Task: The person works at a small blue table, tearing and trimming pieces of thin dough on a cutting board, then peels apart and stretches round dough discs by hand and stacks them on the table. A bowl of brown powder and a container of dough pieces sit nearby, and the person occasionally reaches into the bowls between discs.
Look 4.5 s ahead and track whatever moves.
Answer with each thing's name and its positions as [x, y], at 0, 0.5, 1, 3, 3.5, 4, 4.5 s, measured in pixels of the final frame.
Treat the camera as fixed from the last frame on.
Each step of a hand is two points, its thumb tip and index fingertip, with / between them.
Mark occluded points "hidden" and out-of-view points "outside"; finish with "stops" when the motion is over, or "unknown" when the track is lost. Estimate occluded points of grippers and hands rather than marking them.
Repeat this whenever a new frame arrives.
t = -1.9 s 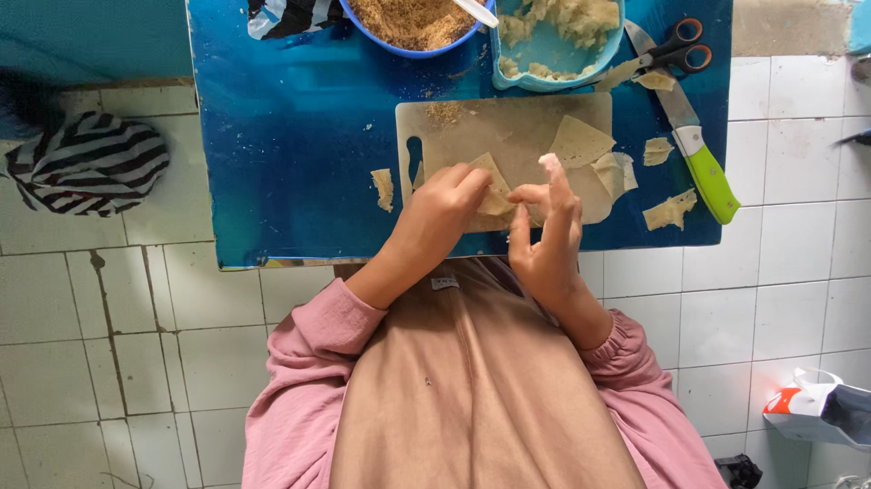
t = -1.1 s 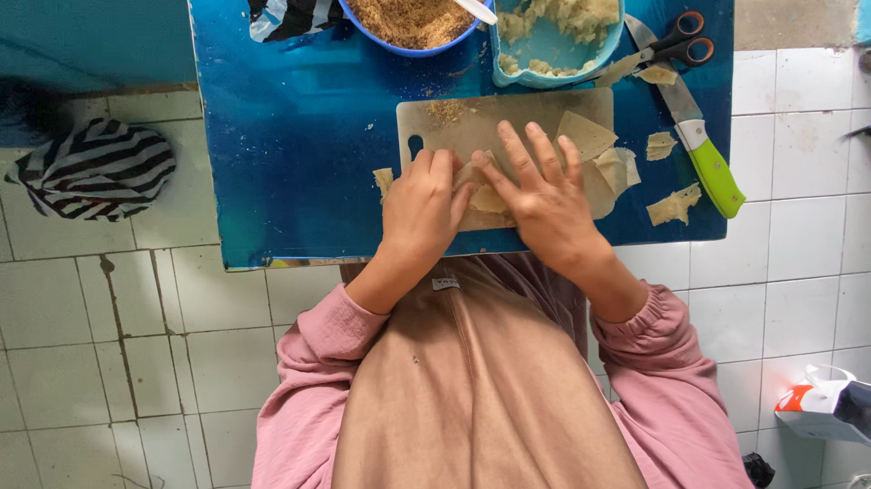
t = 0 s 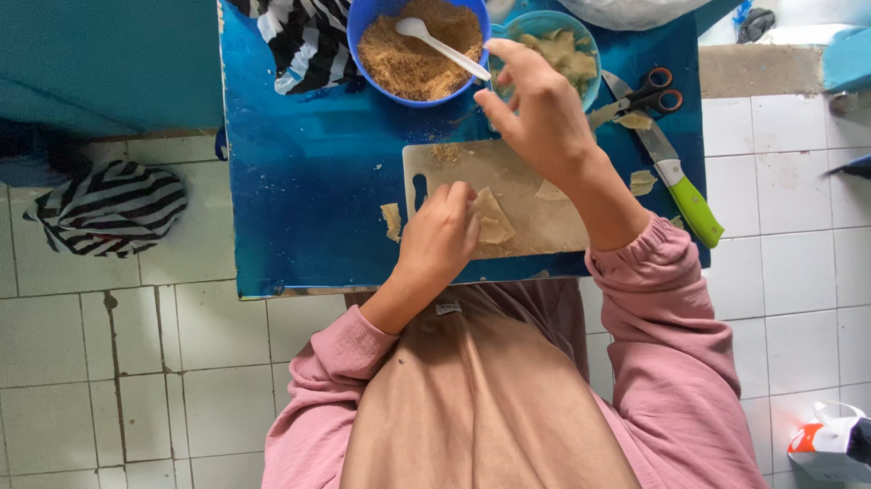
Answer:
white plastic spoon: [438, 46] [427, 28] [457, 14] [433, 66] stops
thin dough wrapper piece with filling: [491, 219] [483, 208] [480, 208] [478, 208] [476, 212] [470, 210] [469, 207]
left hand: [472, 217]/[468, 199] [469, 212]/[459, 194] [455, 212]/[453, 198] [466, 217]/[462, 210] [473, 224]/[466, 217] [459, 231]/[466, 217] [465, 223]/[460, 218]
right hand: [488, 103]/[495, 51] [444, 53]/[435, 38] outside/[470, 0] unknown

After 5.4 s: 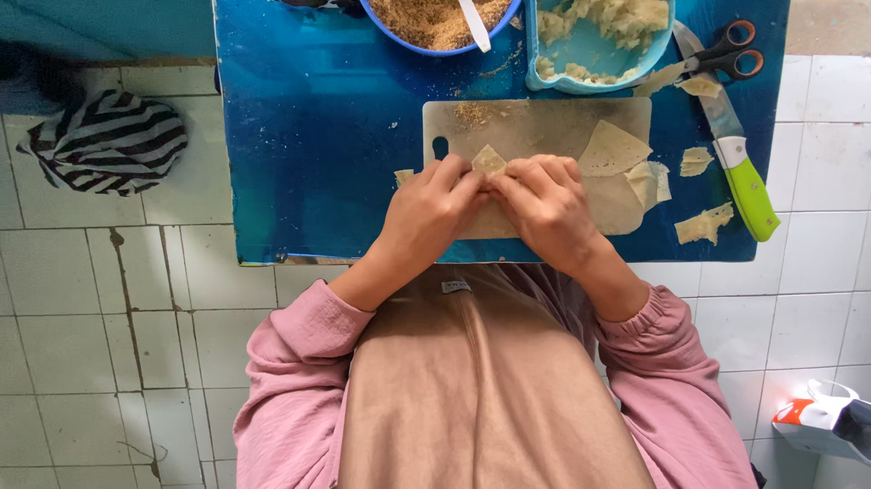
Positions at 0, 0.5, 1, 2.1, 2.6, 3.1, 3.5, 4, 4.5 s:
thin dough wrapper piece with filling: [489, 168] [493, 159] [491, 156] [525, 93] hidden hidden hidden hidden hidden
triangular thin dough wrapper piece: [612, 149] [612, 149] [612, 149] [612, 149] [612, 149] [550, 173] [521, 201] [530, 182] [521, 166]
small folded pale dough piece: [649, 182] [649, 182] [649, 182] [649, 182] [649, 182] [649, 182] [634, 175] [591, 198] [523, 199]
left hand: [483, 194]/[477, 182] [482, 170]/[475, 160] [481, 170]/[479, 159] [406, 157]/[394, 120] [384, 153]/[384, 138] [516, 197]/[516, 142] [505, 190]/[510, 181] [533, 196]/[534, 141] [503, 189]/[497, 184]
right hand: [497, 193]/[495, 178] [499, 182]/[502, 168] [501, 172]/[501, 157] [533, 101]/[542, 84] [691, 39]/[690, 30] [536, 187]/[544, 181] [618, 178]/[623, 159] [602, 188]/[602, 179] [541, 189]/[544, 177]

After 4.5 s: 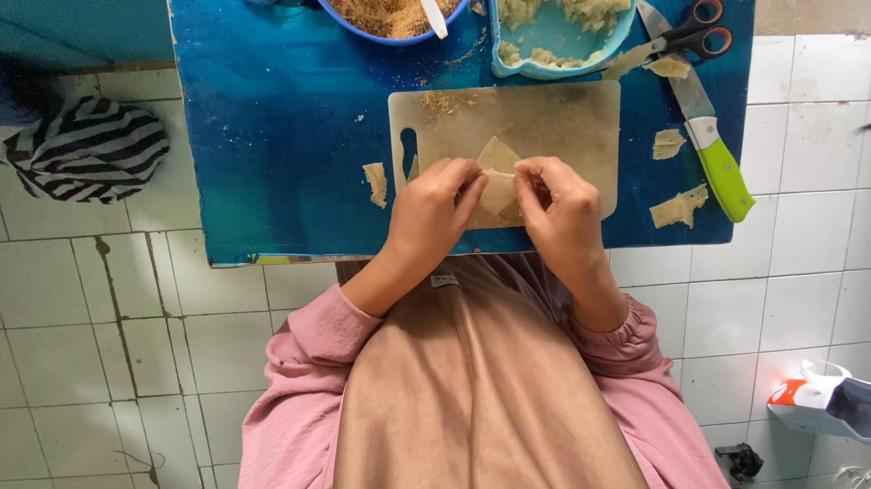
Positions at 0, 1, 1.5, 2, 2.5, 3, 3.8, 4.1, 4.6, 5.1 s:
white plastic spoon: [433, 15] [433, 15] [433, 15] [433, 15] [433, 15] outside [562, 128] [551, 189] [535, 169] outside
triangular thin dough wrapper piece: [498, 158] [512, 170] [501, 179] [510, 164] [517, 161] [528, 163] [508, 166] [500, 168] [508, 169] [512, 166]
left hand: [481, 181]/[476, 176] [493, 171]/[477, 158] [487, 174]/[465, 164] [487, 172]/[476, 157] [493, 175]/[485, 154] [506, 168]/[491, 159] [485, 176]/[469, 171] [482, 170]/[469, 166] [484, 171]/[477, 165] [498, 168]/[491, 166]
right hand: [520, 180]/[522, 168] [569, 79]/[573, 63] [543, 164]/[498, 141] [563, 91]/[559, 56] [456, 30]/outside outside [634, 115]/[603, 110] [586, 202]/[573, 188] [564, 205]/[559, 194] unknown

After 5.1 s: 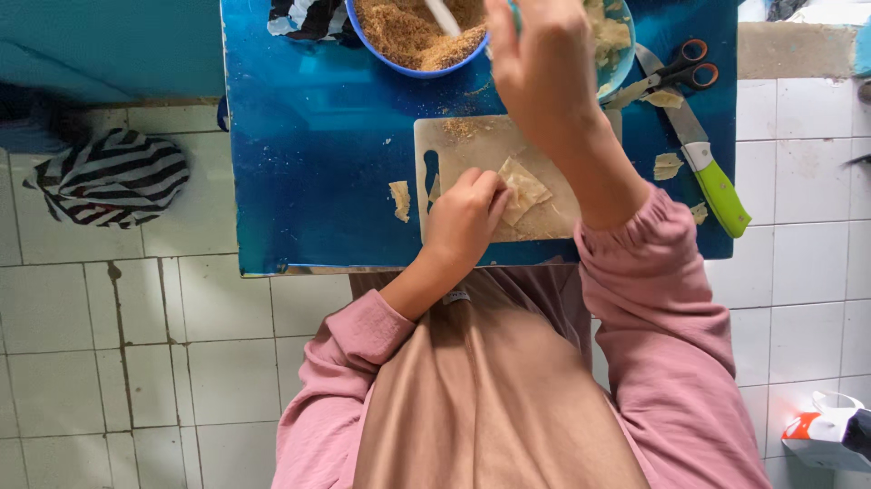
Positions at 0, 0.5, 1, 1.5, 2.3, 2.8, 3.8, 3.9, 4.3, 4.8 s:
triangular thin dough wrapper piece: [521, 189] [517, 193] [509, 190] [510, 181] [505, 181] [506, 178] [493, 165] [494, 164] [495, 142] hidden
left hand: [508, 191]/[501, 189] [502, 204]/[514, 192] [491, 210]/[496, 198] [491, 208]/[498, 191] [498, 197]/[492, 188] [498, 194]/[492, 188] [473, 169]/[456, 170] [467, 171]/[452, 171] [361, 162]/[351, 161] [363, 156]/[355, 160]

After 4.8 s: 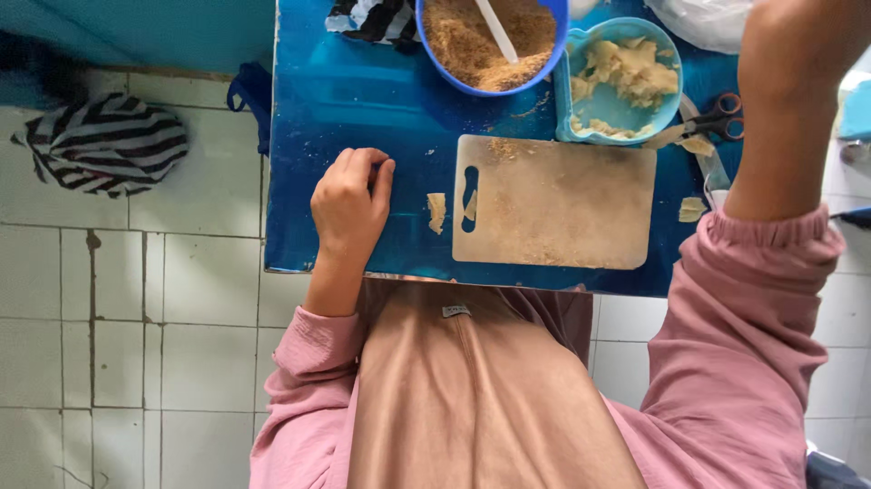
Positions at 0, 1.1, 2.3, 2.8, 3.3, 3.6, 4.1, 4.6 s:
blue bowl of brown powder: [491, 34] [491, 34] [491, 34] outside outside stops
black and white striped plastic bag: [373, 20] [373, 20] outside outside outside outside outside [359, 19]
thick stack of round dough wrappers: hidden hidden hidden outside outside outside outside [312, 6]
left hand: [390, 159]/[381, 162] [349, 117]/[341, 123] outside outside outside [320, 22]/[321, 2] [311, 15]/outside [107, 5]/outside
right hand: [776, 1]/[768, 2] [677, 235]/[692, 207] [507, 147]/[515, 104] [520, 57]/[523, 55] [442, 40]/[421, 7] [502, 36]/[487, 3] unknown

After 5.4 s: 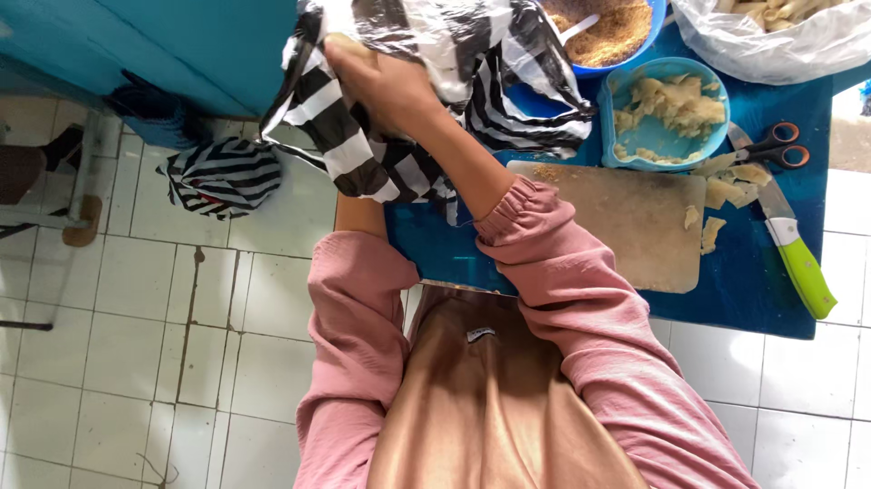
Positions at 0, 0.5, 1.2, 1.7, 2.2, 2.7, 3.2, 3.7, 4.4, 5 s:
black and white striped plastic bag: [429, 92] [440, 114] [481, 92] [496, 107] [516, 127] stops
thick stack of round dough wrappers: [351, 61] [423, 72] [692, 265] [671, 292] [650, 270] [534, 239] [582, 254] [705, 207] [800, 256] [507, 213]
thin stack of round dough wrappers: hidden hidden hidden hidden hidden hidden [517, 250] [442, 220] [612, 189] [639, 206]
left hand: [275, 40]/[317, 9] [297, 19]/outside [453, 104]/[438, 63] unknown
right hand: [300, 41]/[321, 39] [476, 11]/outside [751, 275]/[734, 217] [730, 305]/[698, 251] [693, 295]/[692, 247] [541, 281]/[534, 247] [563, 284]/[604, 239] [786, 209]/[762, 182] outside/[852, 231] [574, 192]/[551, 168]

